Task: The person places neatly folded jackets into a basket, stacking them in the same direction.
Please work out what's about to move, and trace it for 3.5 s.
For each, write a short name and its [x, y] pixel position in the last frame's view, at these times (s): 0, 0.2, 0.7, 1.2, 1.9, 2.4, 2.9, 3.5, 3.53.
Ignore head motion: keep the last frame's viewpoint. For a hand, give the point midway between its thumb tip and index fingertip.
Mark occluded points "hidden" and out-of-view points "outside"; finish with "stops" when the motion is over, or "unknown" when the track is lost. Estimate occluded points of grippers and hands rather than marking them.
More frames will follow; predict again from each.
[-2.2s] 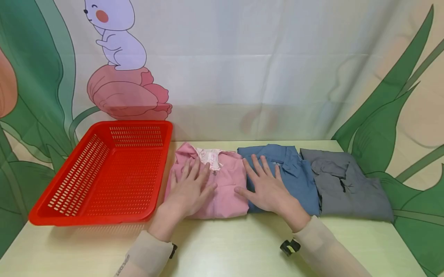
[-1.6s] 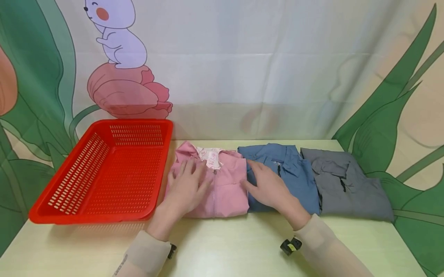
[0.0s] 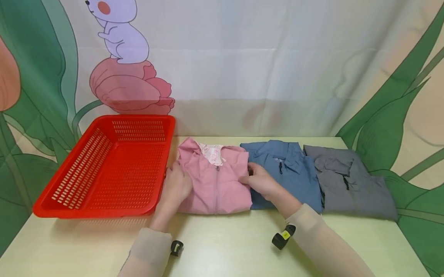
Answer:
folded pink jacket: [214, 178] [215, 177] [218, 176] [222, 173] [222, 167] [206, 161] [187, 154] [154, 152] [153, 152]
left hand: [180, 162] [180, 160] [183, 160] [186, 159] [185, 152] [169, 146] [152, 139] [123, 138] [123, 138]
right hand: [233, 168] [235, 167] [238, 165] [242, 164] [243, 154] [234, 146] [222, 138] [195, 136] [195, 136]

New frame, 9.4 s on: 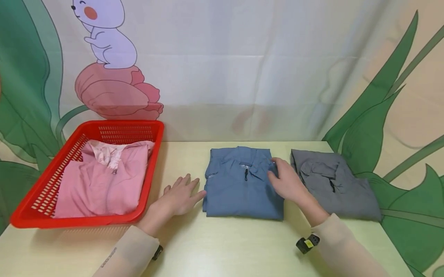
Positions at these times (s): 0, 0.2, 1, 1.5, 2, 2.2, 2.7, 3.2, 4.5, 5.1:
folded blue jacket: [244, 183] [244, 183] [239, 182] [237, 182] [238, 183] [239, 182] [240, 183] [239, 187] [241, 191] [227, 190]
left hand: [199, 181] [200, 181] [199, 172] [197, 167] [201, 169] [200, 169] [202, 167] [204, 170] [205, 172] [192, 167]
right hand: [260, 162] [272, 164] [264, 170] [257, 168] [259, 166] [261, 166] [261, 168] [261, 168] [261, 169] [251, 166]

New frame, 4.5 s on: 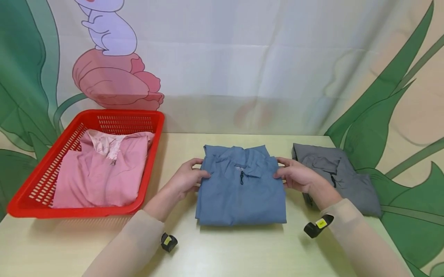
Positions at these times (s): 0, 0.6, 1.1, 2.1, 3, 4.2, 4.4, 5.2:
folded blue jacket: [241, 185] [227, 184] [203, 174] [149, 155] [104, 162] [97, 164] stops
left hand: [206, 165] [192, 160] [170, 149] [121, 134] [83, 143] unknown
right hand: [262, 163] [252, 160] [235, 150] [193, 132] [156, 139] [171, 158] [180, 168] [227, 175]

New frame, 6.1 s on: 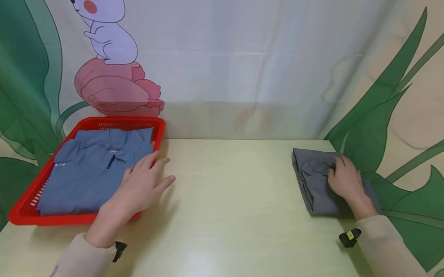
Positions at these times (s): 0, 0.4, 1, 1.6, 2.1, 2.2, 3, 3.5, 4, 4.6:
folded gray jacket: [334, 184] [335, 184] [312, 185] [281, 188] [260, 188] [255, 188] [243, 190] [243, 190] [241, 191] [239, 193]
left hand: [173, 167] [174, 169] [175, 171] [184, 176] [196, 186] [198, 187] [200, 179] [202, 171] [204, 172] [206, 177]
right hand: [314, 161] [316, 169] [297, 169] [274, 170] [255, 171] [250, 171] [266, 162] [267, 176] [259, 179] [256, 178]

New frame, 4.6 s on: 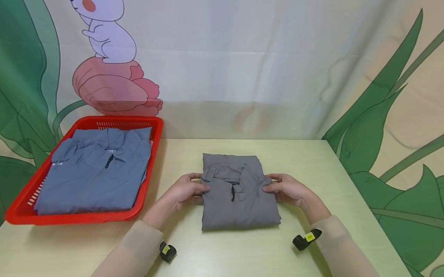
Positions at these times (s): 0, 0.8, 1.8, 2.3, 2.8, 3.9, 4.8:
folded gray jacket: [237, 192] [236, 193] [198, 165] [158, 159] [119, 163] [92, 169] [97, 170]
left hand: [204, 177] [203, 174] [163, 145] [132, 141] [97, 143] [68, 149] [98, 166]
right hand: [254, 178] [253, 175] [224, 148] [190, 146] [161, 148] [139, 148] [117, 160]

